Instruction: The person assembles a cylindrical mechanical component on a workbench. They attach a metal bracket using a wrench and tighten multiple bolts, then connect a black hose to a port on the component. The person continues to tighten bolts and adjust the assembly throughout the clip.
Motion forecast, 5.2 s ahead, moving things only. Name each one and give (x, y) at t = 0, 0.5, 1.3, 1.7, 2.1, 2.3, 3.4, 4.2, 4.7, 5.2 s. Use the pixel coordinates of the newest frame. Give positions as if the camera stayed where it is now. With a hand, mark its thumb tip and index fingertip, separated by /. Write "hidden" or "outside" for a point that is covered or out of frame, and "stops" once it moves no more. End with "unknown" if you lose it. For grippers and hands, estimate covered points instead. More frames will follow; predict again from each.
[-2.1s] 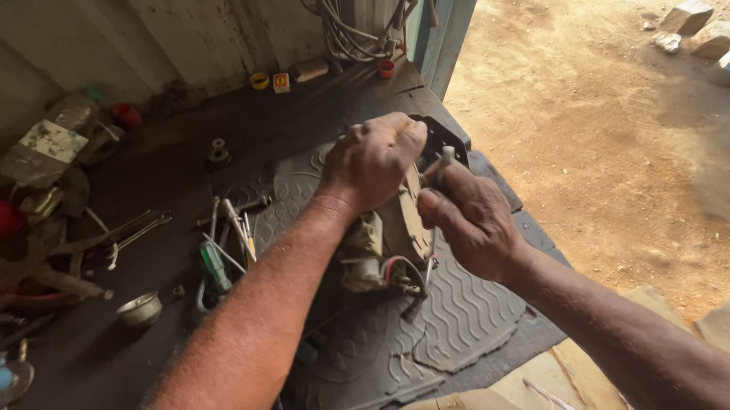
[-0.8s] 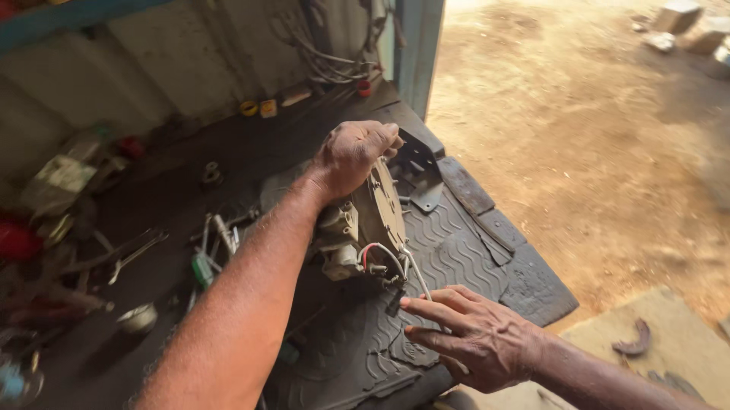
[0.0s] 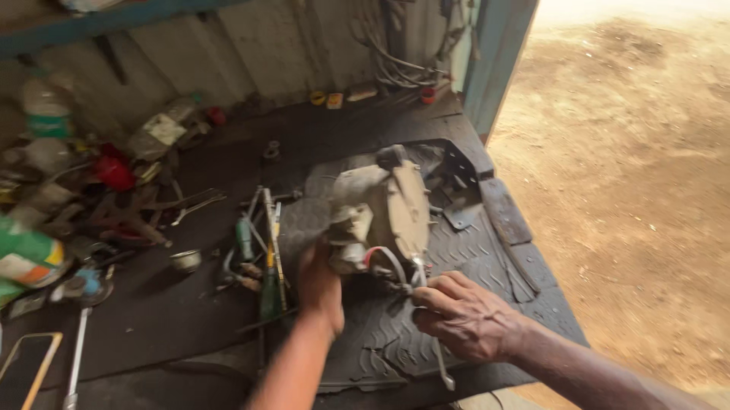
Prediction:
silver ring wrench: (433, 325) (444, 233) (417, 197) (402, 214) (436, 308) (444, 309) (437, 192) (390, 316) (430, 307) (430, 313)
dark T-handle wrench: hidden (268, 313) (259, 311) (266, 310) (268, 313) (272, 310) (247, 303) (247, 301) (266, 295) (265, 297)
left hand: (321, 232)/(342, 227) (354, 267)/(356, 252) (341, 256)/(351, 246) (345, 258)/(350, 252) (346, 256)/(354, 247) (347, 255)/(356, 247) (333, 249)/(352, 256) (336, 246)/(351, 261) (341, 257)/(357, 241) (344, 255)/(358, 264)
right hand: (428, 328)/(417, 320) (444, 222)/(432, 216) (408, 190)/(403, 197) (398, 230)/(400, 227) (441, 340)/(428, 322) (451, 343)/(431, 319) (425, 172)/(414, 176) (372, 330)/(388, 318) (428, 336)/(409, 319) (425, 299)/(436, 268)

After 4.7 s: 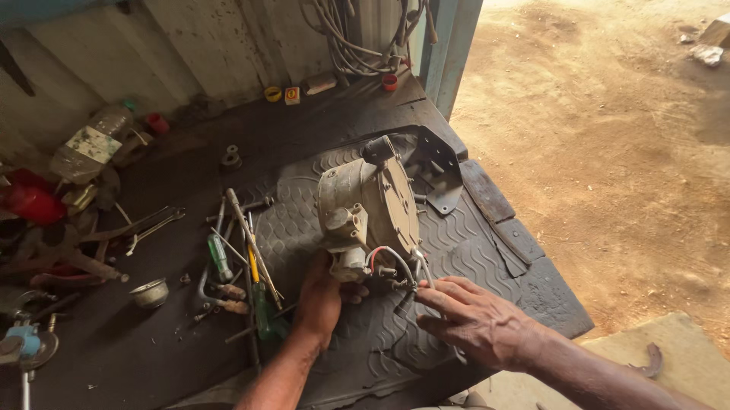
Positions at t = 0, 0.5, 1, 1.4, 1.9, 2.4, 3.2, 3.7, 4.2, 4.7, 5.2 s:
silver ring wrench: (437, 305) (440, 312) (467, 266) (457, 255) (459, 250) (461, 243) (448, 240) (447, 240) (446, 239) stops
dark T-handle wrench: (260, 323) (260, 324) (255, 322) (251, 321) (252, 311) (254, 298) stops
left hand: (336, 268)/(349, 249) (336, 266)/(353, 273) (335, 264)/(351, 266) (335, 255)/(354, 252) (333, 255)/(356, 268) (340, 262)/(350, 249) (334, 262)/(354, 270) (332, 260)/(352, 271) (332, 260)/(351, 270) (333, 259)/(351, 265) (349, 272)/(355, 273)
right hand: (440, 336)/(418, 321) (432, 298)/(440, 266) (424, 254)/(420, 242) (414, 246)/(414, 247) (417, 255)/(414, 250) (411, 258)/(411, 244) (405, 262)/(410, 246) (406, 260)/(409, 244) stops

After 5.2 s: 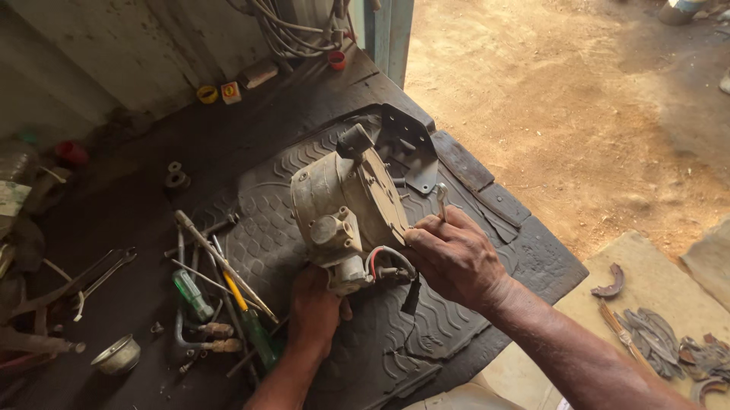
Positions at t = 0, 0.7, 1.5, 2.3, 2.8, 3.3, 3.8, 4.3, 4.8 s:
silver ring wrench: (443, 221) (478, 223) (493, 245) (493, 245) (487, 231) (526, 226) (487, 157) (395, 129) (380, 142)
green and yellow screwdriver: (242, 303) (242, 303) (242, 303) (198, 316) stops
long steel socket rod: (225, 265) (225, 265) (225, 265) (185, 278) (206, 282) stops
dark T-handle wrench: (258, 347) (240, 352) outside stops
left hand: (344, 277)/(349, 276) (326, 283)/(331, 267) (195, 278)/(191, 278) (194, 273)/(161, 241) (346, 307)/(332, 302) (354, 278)/(361, 274) (338, 274)/(346, 271) (289, 256)/(303, 246) (297, 256)/(308, 254)
right hand: (405, 251)/(408, 242) (422, 247)/(432, 219) (452, 234)/(456, 225) (458, 233)/(459, 227) (497, 231)/(480, 195) (512, 222)/(495, 220) (480, 152)/(452, 172) (381, 125)/(373, 156) (362, 137)/(362, 172)

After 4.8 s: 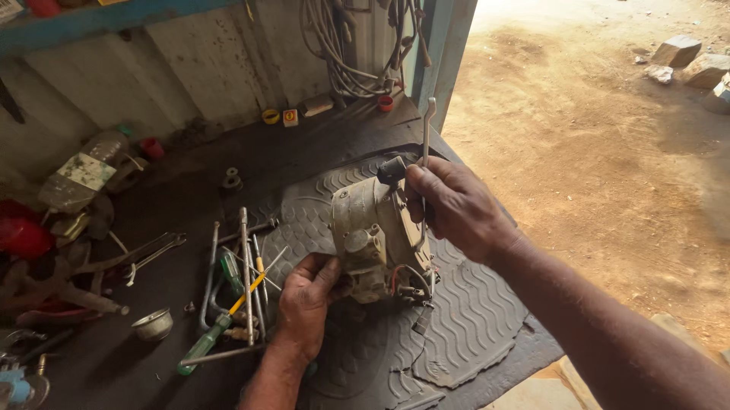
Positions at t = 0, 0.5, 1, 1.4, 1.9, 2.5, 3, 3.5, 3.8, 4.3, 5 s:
grey cylindrical mechanical component: (378, 231) (371, 236) (393, 221) (403, 225) (416, 224) (422, 206) (419, 215) (421, 214) (425, 214) (423, 208) (435, 206)
silver ring wrench: (425, 171) (406, 176) (449, 167) (466, 166) (497, 185) (476, 265) (474, 261) (464, 239) (462, 164) (495, 240) (519, 309)
left hand: (335, 260)/(345, 261) (347, 241)/(341, 209) (428, 225)/(412, 208) (429, 228)/(415, 206) (446, 226)/(432, 204) (445, 212)/(426, 192) (431, 227)/(414, 203) (452, 229)/(398, 181) (455, 243)/(389, 177) (437, 223)/(400, 179) (459, 227)/(448, 227)
right hand: (414, 163)/(408, 192) (404, 192)/(391, 171) (430, 160)/(428, 165) (456, 149)/(445, 161) (482, 184)/(475, 192) (472, 326)/(462, 303) (476, 282)/(468, 273) (458, 259)/(459, 253) (448, 121)/(455, 111) (464, 229)/(457, 199) (478, 283)/(470, 266)

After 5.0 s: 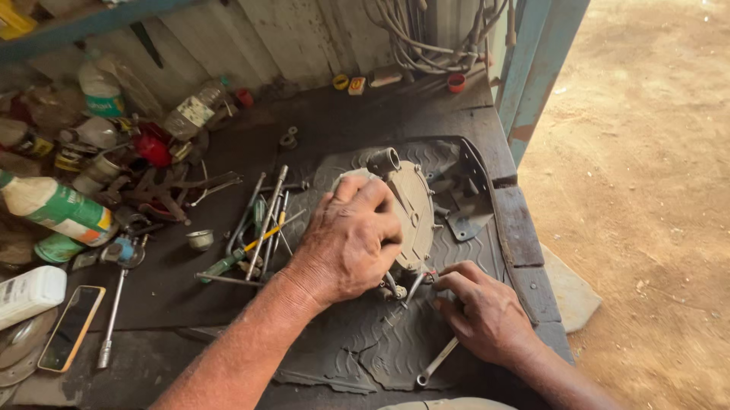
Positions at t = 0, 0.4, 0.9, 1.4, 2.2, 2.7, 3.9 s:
grey cylindrical mechanical component: (390, 216) (387, 216) (385, 223) (382, 224) (359, 243) (348, 270) (335, 276)
left hand: (400, 245)/(395, 241) (408, 249)/(396, 227) (413, 251)/(394, 223) (406, 249)/(398, 235) (379, 289)/(359, 284) (372, 332)/(365, 322) (293, 342)/(286, 323)
right hand: (438, 305)/(438, 286) (435, 303)/(438, 290) (438, 304)/(439, 291) (440, 306)/(441, 293) (444, 309)/(444, 296) (456, 307)/(456, 294) (347, 342)/(356, 332)

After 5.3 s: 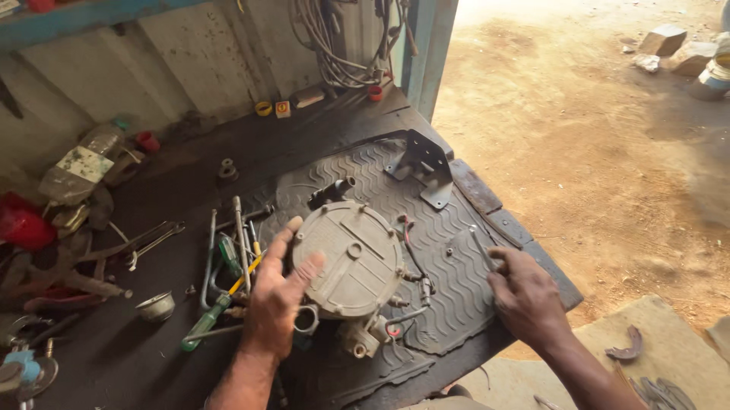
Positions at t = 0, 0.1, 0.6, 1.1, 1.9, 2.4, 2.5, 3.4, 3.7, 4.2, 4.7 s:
grey cylindrical mechanical component: (346, 262) (361, 260) (348, 267) (353, 271) (361, 270) (349, 266) (339, 264) (334, 256) (340, 257) (331, 260) (323, 263)
silver ring wrench: (490, 264) (500, 259) (436, 292) (430, 294) (417, 196) (446, 201) (494, 207) (470, 234) (474, 229) (473, 228) (467, 230)
left hand: (316, 257)/(305, 225) (341, 257)/(316, 214) (335, 220)/(325, 200) (346, 235)/(330, 195) (360, 246)/(338, 190) (344, 241)/(327, 206) (336, 234)/(320, 196) (371, 214)/(358, 220) (377, 217)/(369, 213) (371, 219)/(362, 211) (365, 214)/(356, 219)
right hand: (494, 273)/(495, 254) (502, 269)/(499, 255) (433, 267)/(424, 279) (429, 269)/(426, 287) (419, 210)/(401, 176) (452, 198)/(481, 187) (486, 197)/(496, 224) (474, 231)/(491, 242) (476, 226)/(493, 240) (477, 225)/(491, 240) (472, 227)/(487, 239)

